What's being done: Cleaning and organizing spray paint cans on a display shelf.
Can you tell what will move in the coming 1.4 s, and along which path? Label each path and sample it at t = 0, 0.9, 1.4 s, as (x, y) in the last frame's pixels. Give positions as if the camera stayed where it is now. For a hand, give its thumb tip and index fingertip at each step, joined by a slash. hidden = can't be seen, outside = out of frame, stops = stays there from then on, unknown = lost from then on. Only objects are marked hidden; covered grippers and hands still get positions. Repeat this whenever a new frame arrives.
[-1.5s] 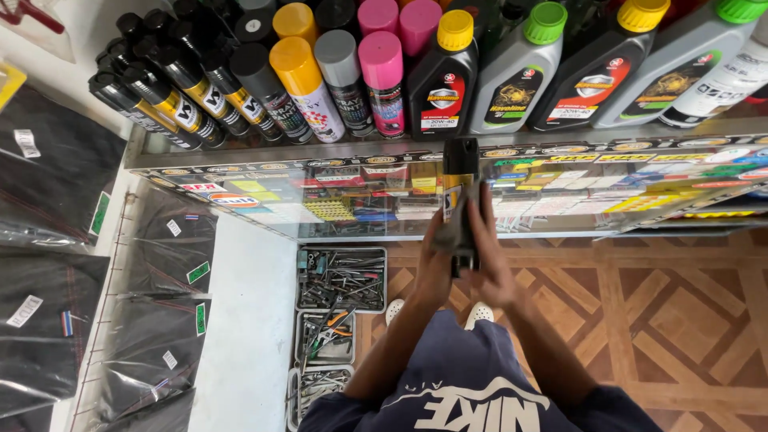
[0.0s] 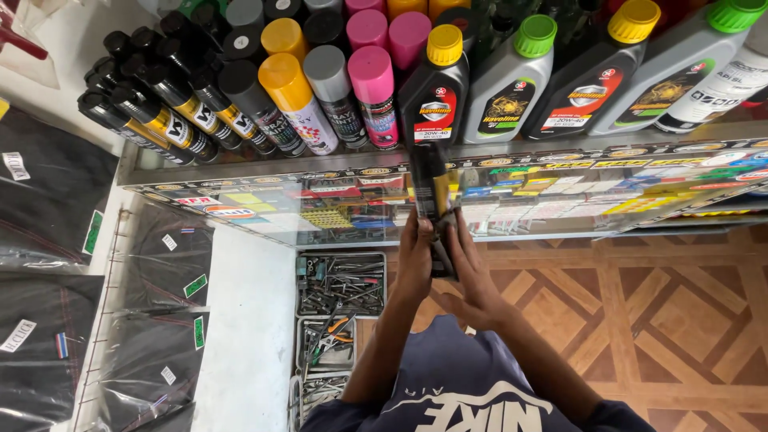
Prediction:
black and gold spray can: (433, 204) (396, 191) (403, 200)
dark gray wiping cloth: (445, 240) (445, 258) (453, 255)
left hand: (427, 217)/(421, 197) (414, 189)/(406, 178) (408, 193)/(414, 186)
right hand: (437, 295)/(447, 229) (438, 308)/(433, 255) (424, 296)/(447, 247)

